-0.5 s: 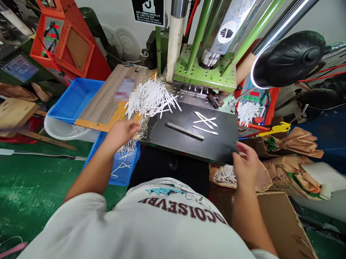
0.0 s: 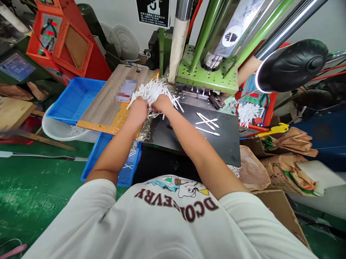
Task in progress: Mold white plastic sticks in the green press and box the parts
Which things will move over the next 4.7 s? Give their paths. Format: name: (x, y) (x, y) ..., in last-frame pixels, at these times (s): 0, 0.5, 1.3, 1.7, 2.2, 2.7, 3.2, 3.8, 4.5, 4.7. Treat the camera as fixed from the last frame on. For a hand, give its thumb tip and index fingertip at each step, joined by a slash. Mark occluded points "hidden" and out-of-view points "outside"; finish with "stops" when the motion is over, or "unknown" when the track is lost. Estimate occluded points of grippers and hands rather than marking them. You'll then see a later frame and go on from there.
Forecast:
white plastic stick: hidden (183, 115) (182, 130) hidden hidden hidden hidden hidden hidden hidden
white plastic stick: hidden (205, 122) (193, 127) (188, 130) (188, 130) hidden hidden hidden hidden hidden
white plastic stick: hidden hidden hidden hidden (176, 117) (188, 128) hidden hidden hidden hidden
white plastic stick: hidden hidden hidden hidden (181, 115) (196, 128) (205, 126) (198, 134) hidden hidden
left hand: (146, 110)/(148, 110) (181, 124)/(181, 123) (184, 132)/(186, 133) (154, 116)/(159, 114) (174, 124)/(177, 121) (175, 129)/(184, 127) (173, 117)/(177, 116) (184, 119)/(186, 117) (156, 95)/(154, 86) (160, 103)/(156, 94)
right hand: (154, 107)/(154, 109) (195, 130)/(196, 125) (208, 126)/(206, 118) (185, 113)/(182, 111) (188, 122)/(186, 120) (204, 134)/(202, 135) (210, 134)/(207, 134) (198, 134)/(195, 135) (184, 107)/(177, 101) (165, 112)/(162, 108)

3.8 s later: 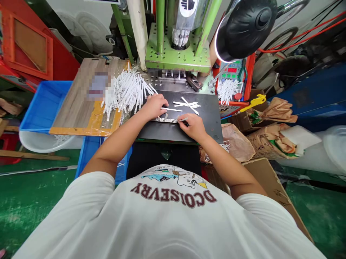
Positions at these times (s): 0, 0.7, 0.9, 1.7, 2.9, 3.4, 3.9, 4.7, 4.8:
bunch of molded white sticks: hidden hidden hidden (174, 68) (168, 65) (165, 68) (163, 79) (175, 85) (175, 93)
left hand: (164, 108)/(166, 105) (130, 88)/(127, 78) (136, 96)/(130, 86) unknown
right hand: (179, 121)/(177, 122) (162, 96)/(154, 91) (143, 104)/(140, 101) (150, 95)/(146, 90) (174, 54)/(177, 52) (171, 57)/(172, 57) (163, 66)/(165, 64) (188, 73)/(192, 73) (203, 77)/(206, 76)

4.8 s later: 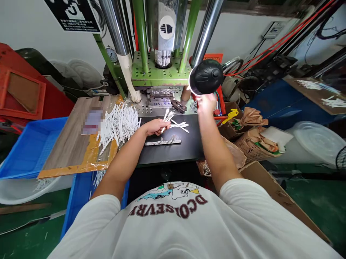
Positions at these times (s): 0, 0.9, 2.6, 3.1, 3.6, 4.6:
slotted metal holder bar: (163, 142) (163, 142) (163, 142) (163, 144) (167, 142) (161, 94)
slotted metal holder bar: (161, 93) (161, 93) (161, 93) (162, 93) (161, 92) (165, 143)
bunch of molded white sticks: (167, 119) (177, 126) stops
left hand: (175, 122)/(166, 127) (163, 119)/(164, 118) (158, 113)/(160, 112) (149, 103)/(148, 97) (148, 89)/(149, 90) (147, 96)/(148, 92)
right hand: (187, 103)/(189, 102) (160, 85)/(160, 82) unknown

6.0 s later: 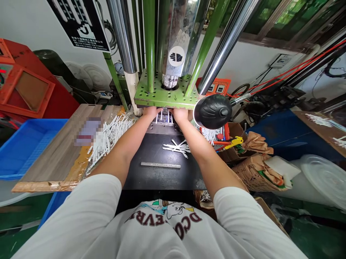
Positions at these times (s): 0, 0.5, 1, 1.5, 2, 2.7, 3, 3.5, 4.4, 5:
left hand: (164, 109)/(157, 107) (143, 156)/(145, 148) (130, 185)/(127, 177) (130, 185)/(124, 177) (131, 184)/(122, 179) (125, 174)/(125, 168) (117, 169)/(121, 164) (84, 173)/(89, 164) (95, 170)/(100, 164) (155, 155)/(156, 152)

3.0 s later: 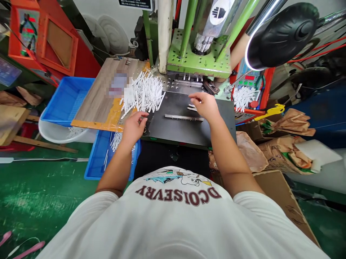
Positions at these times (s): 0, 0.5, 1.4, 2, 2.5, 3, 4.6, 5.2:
white plastic stick: hidden hidden hidden (183, 99) (182, 116) hidden hidden hidden
white plastic stick: hidden hidden hidden (207, 105) (197, 115) (182, 113) (182, 113) hidden
left hand: (144, 119)/(147, 115) (117, 119)/(120, 112) (125, 119)/(128, 115) (179, 111)/(181, 109) (177, 116)/(180, 118) (160, 110)/(164, 105) (156, 104)/(151, 104) (173, 115)/(175, 116)
right hand: (189, 102)/(186, 99) (178, 119)/(176, 117) (139, 112)/(139, 110) (196, 108)/(197, 111) (191, 117)/(186, 117) (198, 125)/(192, 124) (174, 83)/(181, 85) (195, 117)/(191, 117)

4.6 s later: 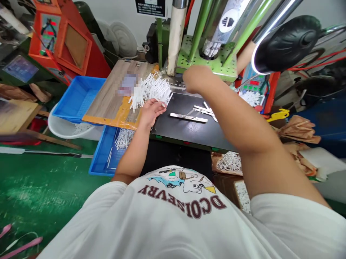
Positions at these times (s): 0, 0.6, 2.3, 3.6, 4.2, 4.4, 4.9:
bunch of molded white sticks: hidden (203, 72) (203, 72) (190, 79) (199, 86) (209, 92) (232, 98)
white plastic runner scrap: hidden hidden hidden (199, 65) (210, 73) (229, 84) (257, 142)
left hand: (164, 103)/(160, 103) (179, 115)/(181, 116) (186, 84)/(187, 75) (193, 81)/(190, 82) (206, 91)/(204, 95) (210, 101)/(205, 103) (218, 109)/(214, 106)
right hand: (182, 84)/(189, 86) (201, 117)/(197, 118) (262, 137)/(259, 135) (197, 60)/(196, 69) (207, 75)/(208, 71) (221, 85)/(222, 80) (268, 137)/(270, 135)

